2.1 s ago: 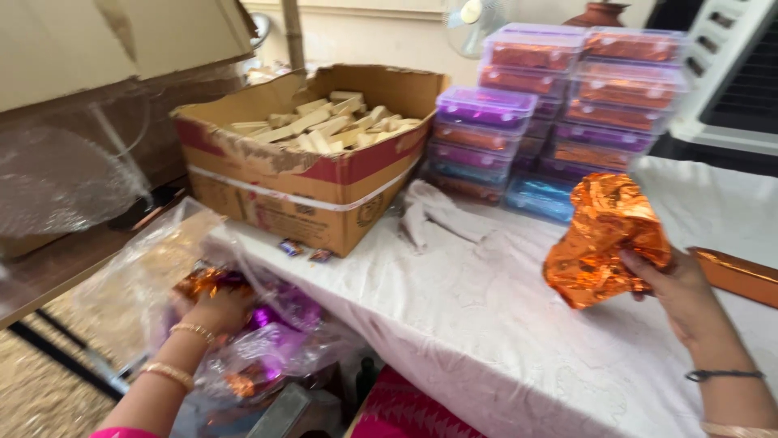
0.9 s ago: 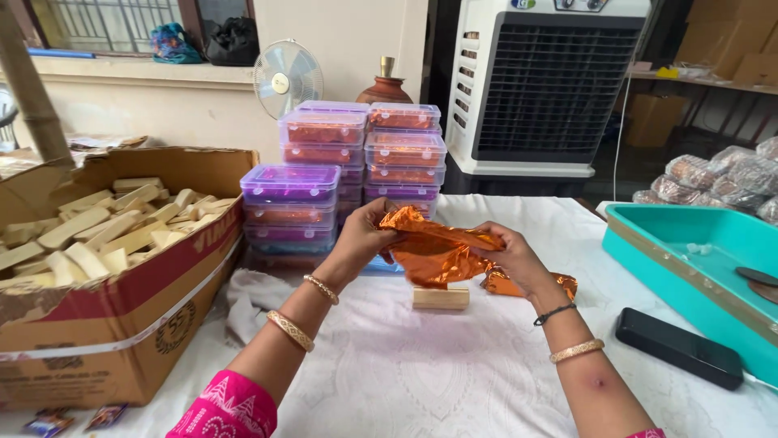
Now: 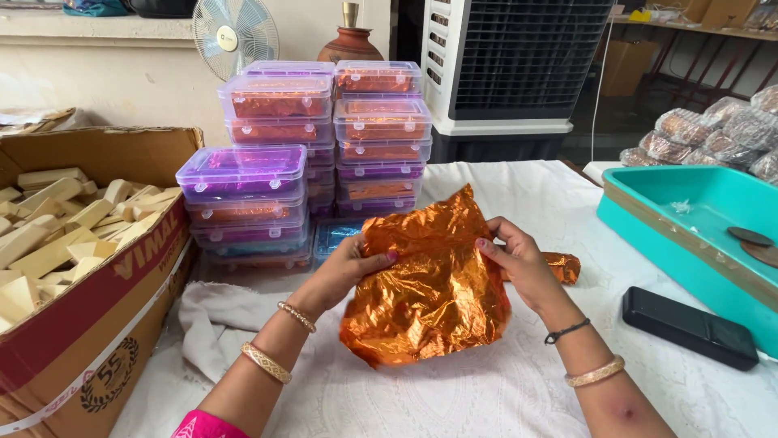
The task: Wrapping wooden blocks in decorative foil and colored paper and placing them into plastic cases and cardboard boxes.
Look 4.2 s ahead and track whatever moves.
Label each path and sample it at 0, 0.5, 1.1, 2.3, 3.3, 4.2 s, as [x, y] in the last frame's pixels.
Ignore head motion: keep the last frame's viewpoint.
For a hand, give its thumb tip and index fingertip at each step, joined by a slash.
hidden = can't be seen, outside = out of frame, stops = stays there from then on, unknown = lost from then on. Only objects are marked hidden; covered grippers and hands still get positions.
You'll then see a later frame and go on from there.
orange foil sheet with silver backing: [425, 282] [439, 265] [371, 301] [436, 328] [428, 395] [435, 351]
bundle of pale wooden blocks: hidden hidden [436, 293] hidden [479, 240] [445, 266]
left hand: [394, 255]/[399, 246] [391, 254]/[387, 234] [356, 249]/[358, 225] [461, 340]/[473, 271] [420, 302]/[385, 328] [417, 349]/[390, 308]
right hand: [480, 242]/[475, 239] [497, 227]/[499, 224] [440, 313]/[431, 275] [446, 288]/[434, 298] [473, 246]/[470, 243] [446, 279]/[442, 272]

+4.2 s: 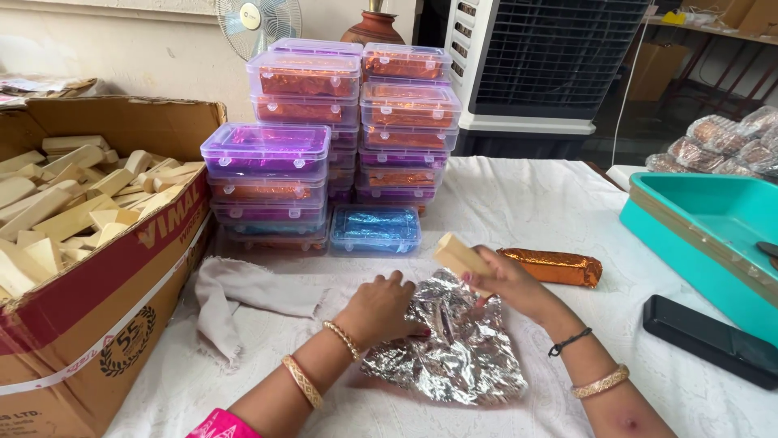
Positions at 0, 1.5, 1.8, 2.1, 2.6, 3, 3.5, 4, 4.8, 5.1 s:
orange foil sheet with silver backing: [447, 341] [426, 315] [434, 313] [432, 320] [434, 317] [435, 322] [431, 334] [431, 341] stops
bundle of pale wooden blocks: [463, 259] [433, 289] [431, 294] [430, 297] [431, 305] [435, 316] stops
left hand: [430, 338]/[405, 296] [410, 304]/[415, 277] [410, 311]/[412, 284] [408, 313]/[410, 288] [409, 322]/[412, 294] [407, 332]/[415, 297] [427, 336]/[409, 303] [416, 341]/[426, 287] [415, 333]/[426, 287] [415, 334]/[421, 295]
right hand: [465, 271]/[459, 265] [444, 314]/[439, 278] [444, 299]/[441, 278] [448, 271]/[448, 245] [453, 274]/[451, 256] [466, 265]/[458, 237] [462, 269]/[458, 261] [468, 290]/[464, 284] [470, 294]/[467, 279] [457, 289]/[446, 280]

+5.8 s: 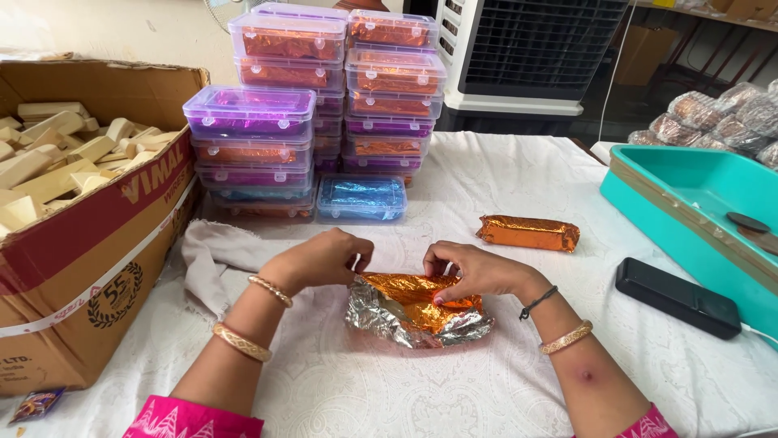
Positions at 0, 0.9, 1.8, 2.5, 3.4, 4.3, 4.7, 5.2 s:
orange foil sheet with silver backing: [417, 307] [419, 303] [419, 294] [418, 291] [422, 293] [411, 285] [417, 285] [407, 286]
left hand: [352, 278]/[355, 270] [411, 300]/[409, 275] [408, 288]/[404, 266] [407, 295]/[414, 260] [407, 291]/[417, 258] [353, 266]/[365, 259] [401, 285]/[406, 257] unknown
right hand: [434, 304]/[431, 277] [432, 296]/[429, 272] [437, 288]/[426, 259] [445, 285]/[427, 255] [434, 287]/[430, 263] [436, 292]/[437, 266] stops

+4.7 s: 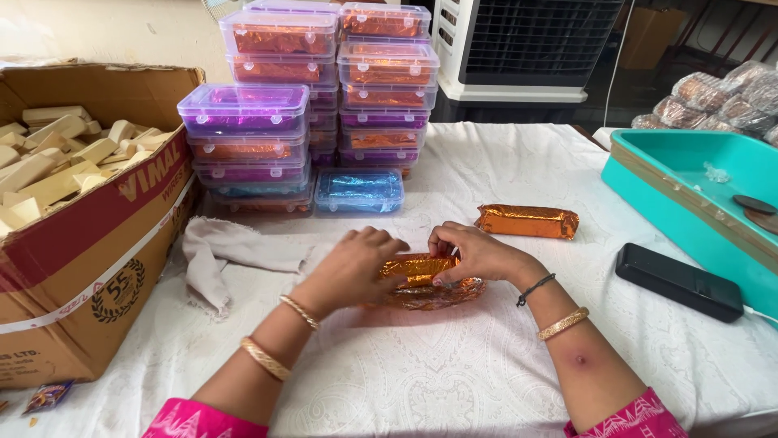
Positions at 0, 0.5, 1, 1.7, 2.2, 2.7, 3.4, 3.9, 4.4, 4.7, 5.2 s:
orange foil sheet with silver backing: [416, 279] [406, 280] [407, 276] [412, 281] [411, 278] [403, 277] [408, 281] [412, 286] [412, 285] [413, 287] [471, 256]
right hand: [436, 288]/[436, 259] [437, 288]/[438, 260] [443, 290]/[435, 260] [450, 286]/[438, 258] [457, 273]/[446, 257] [426, 282]/[419, 259] [433, 298]/[429, 269] [426, 276]/[427, 276] [422, 285]/[429, 270] [428, 293]/[418, 268] [494, 269]/[483, 245]

